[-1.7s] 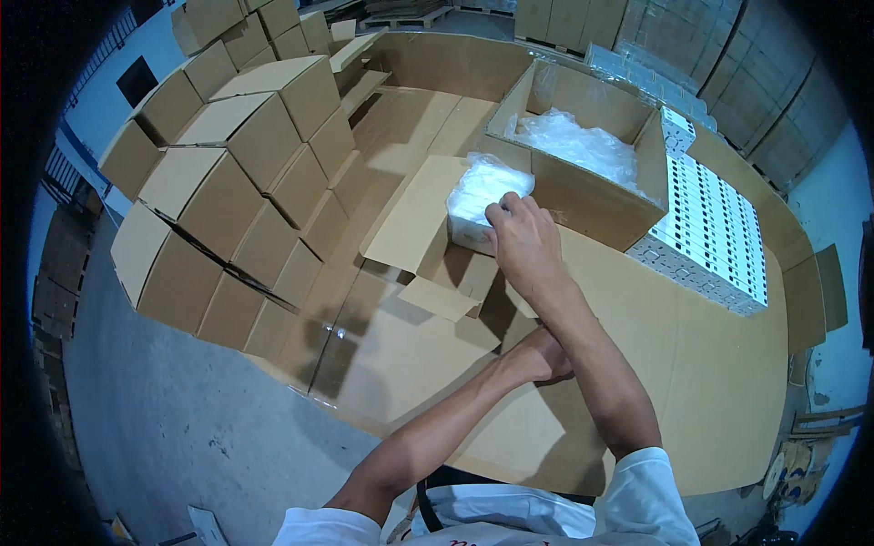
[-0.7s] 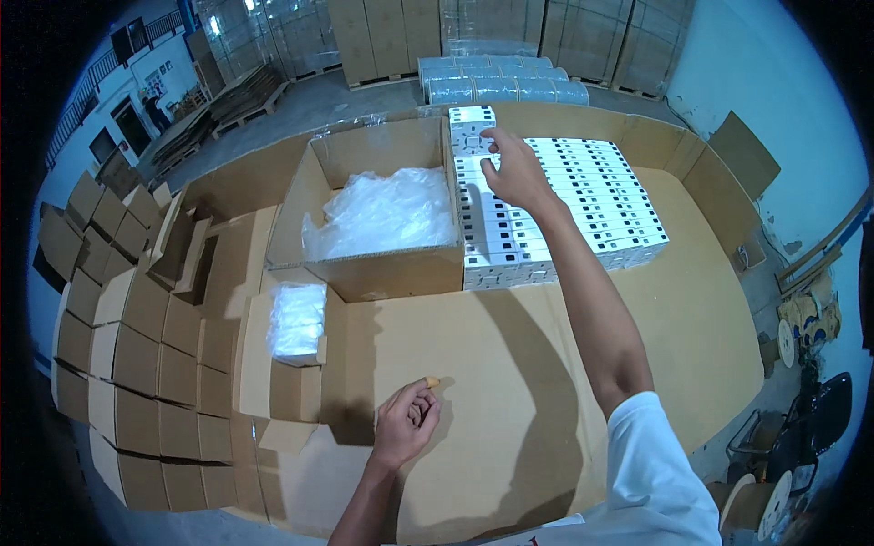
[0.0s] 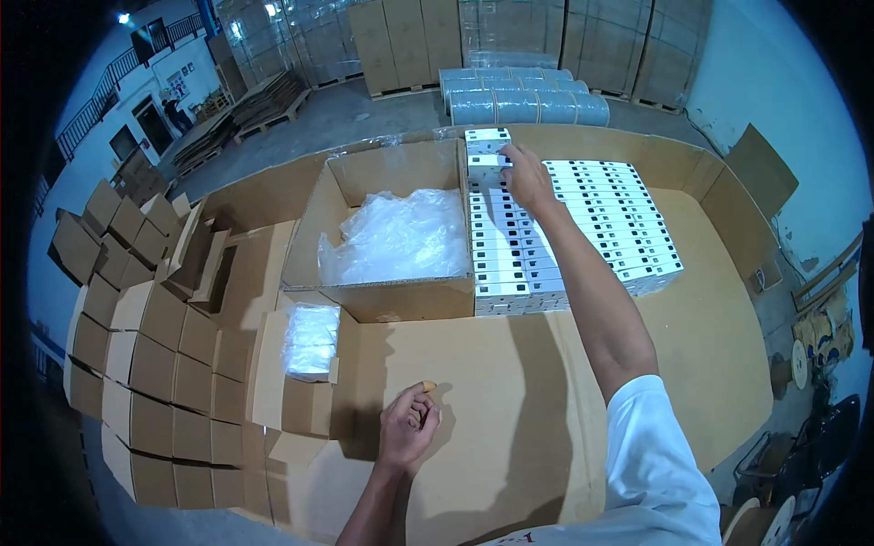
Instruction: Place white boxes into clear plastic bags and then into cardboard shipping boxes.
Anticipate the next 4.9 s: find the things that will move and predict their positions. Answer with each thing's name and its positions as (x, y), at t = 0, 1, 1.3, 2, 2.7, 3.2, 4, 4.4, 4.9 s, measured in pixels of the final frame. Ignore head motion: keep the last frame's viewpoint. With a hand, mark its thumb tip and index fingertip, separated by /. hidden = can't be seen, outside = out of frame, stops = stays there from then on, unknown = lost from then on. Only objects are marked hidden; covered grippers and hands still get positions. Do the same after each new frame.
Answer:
white square box with logo: (486, 168) (458, 384) (460, 374) (460, 379) (464, 385) (467, 380) (461, 403) stops
clear plastic bag: hidden hidden hidden hidden hidden (437, 211) (422, 291) (461, 480) (475, 467)
left hand: (436, 410)/(429, 387) (418, 396)/(431, 382) (435, 403)/(412, 364) (418, 403)/(388, 365) (413, 224)/(420, 200) (424, 218)/(436, 204) (367, 314)/(350, 266) (420, 481)/(415, 452) (444, 461)/(440, 434)
right hand: (506, 171)/(503, 151) (471, 422)/(466, 405) (473, 403)/(482, 388) (470, 402)/(482, 381) (479, 402)/(488, 372) (482, 397)/(491, 363) (493, 430)/(513, 384) (520, 469)/(524, 426) (490, 465)/(484, 446)

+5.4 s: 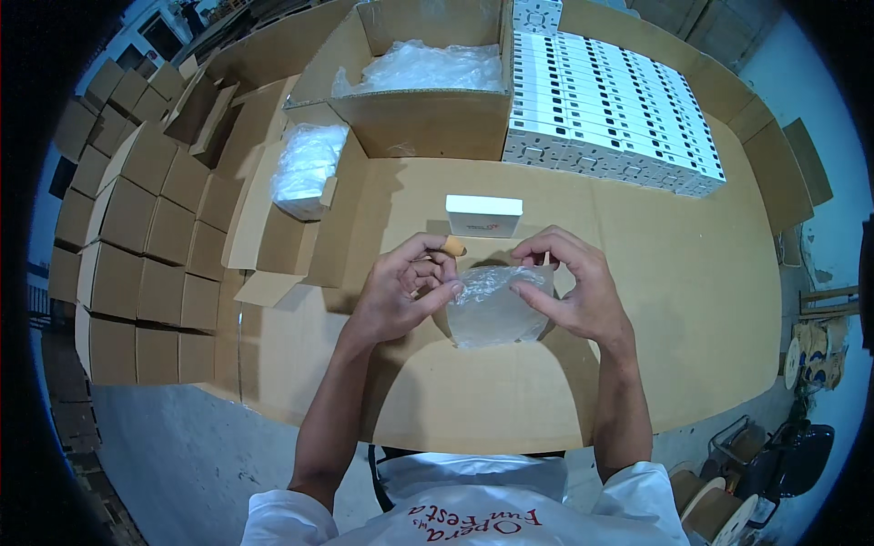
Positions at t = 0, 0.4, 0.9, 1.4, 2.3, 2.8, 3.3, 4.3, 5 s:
white square box with logo: (483, 216) (483, 216) (483, 216) (483, 216) (483, 216) (483, 216) (490, 209) (499, 228) (523, 251)
clear plastic bag: (497, 304) (495, 308) (483, 317) (481, 326) (479, 302) (485, 299) (483, 302) (483, 310) (481, 313)
left hand: (458, 292)/(457, 251) (458, 292)/(455, 252) (472, 300)/(470, 254) (466, 299)/(460, 259) (463, 304)/(451, 234) (473, 322)/(468, 255) stops
right hand: (519, 287)/(520, 263) (520, 290)/(522, 274) (501, 290)/(502, 283) (500, 290)/(499, 290) (506, 289)/(508, 285) (524, 270)/(515, 249) (517, 220)/(526, 193) (537, 236)/(548, 222) (559, 239)/(565, 223)

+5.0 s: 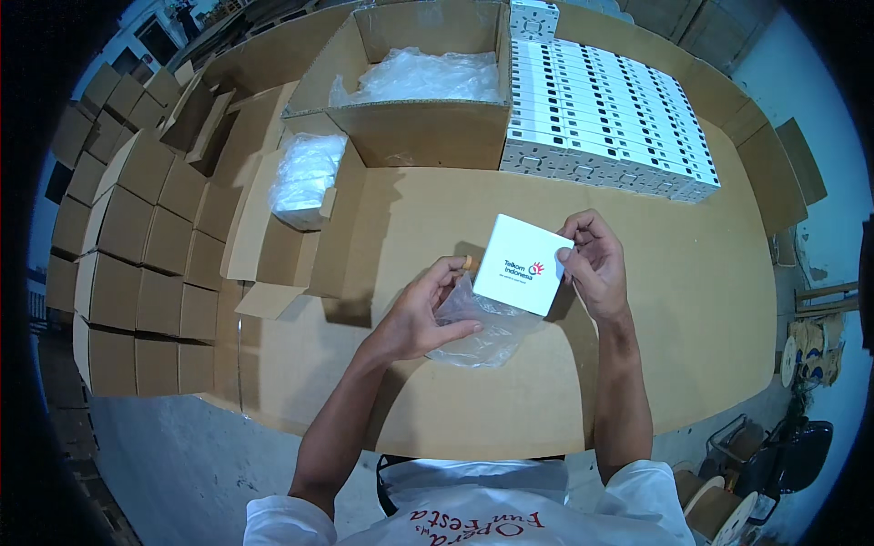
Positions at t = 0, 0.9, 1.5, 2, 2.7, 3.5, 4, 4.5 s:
white square box with logo: (523, 265) (494, 276) (472, 270) (482, 262) (481, 278) (478, 281) (478, 287) (482, 269)
clear plastic bag: (482, 325) (479, 330) (472, 314) (479, 300) (480, 295) (478, 288) (478, 290) (482, 270)
left hand: (479, 330)/(470, 266) (482, 315)/(464, 258) (461, 280)/(440, 241) (436, 276)/(425, 242) (429, 273)/(419, 237) (430, 269)/(423, 242) (428, 279)/(420, 252) (425, 257)/(410, 236)
right hand: (558, 252)/(564, 236) (526, 269)/(539, 257) (505, 291)/(510, 251) (511, 284)/(521, 241) (520, 277)/(525, 271) (522, 279)/(522, 273) (524, 291)/(525, 283) (530, 275)/(536, 267)

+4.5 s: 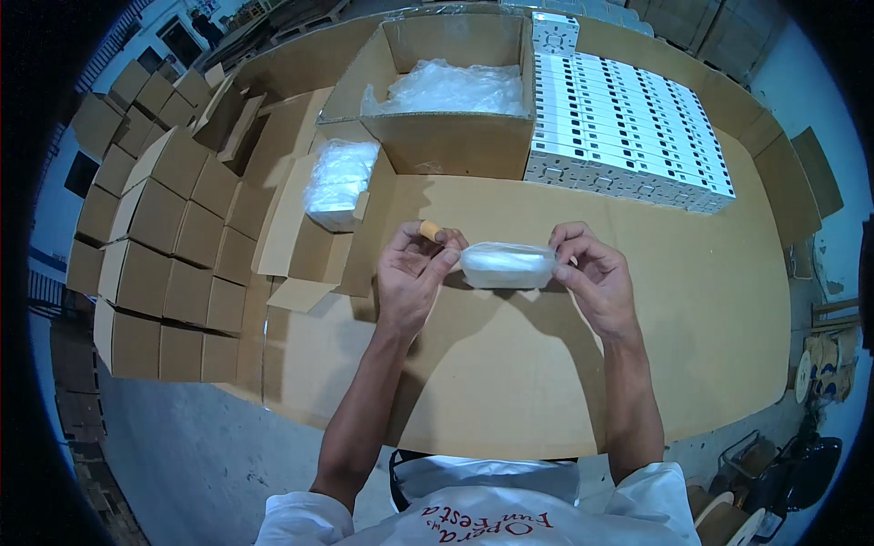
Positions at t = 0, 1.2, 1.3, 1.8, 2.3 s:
left hand: (455, 253)/(442, 234) (467, 295)/(478, 282) (467, 293)/(477, 279) (457, 243)/(474, 249) (461, 245)/(458, 228)
right hand: (550, 272)/(556, 265) (542, 299)/(519, 284) (538, 298)/(520, 288) (534, 260)/(530, 245) (521, 282)/(518, 254)

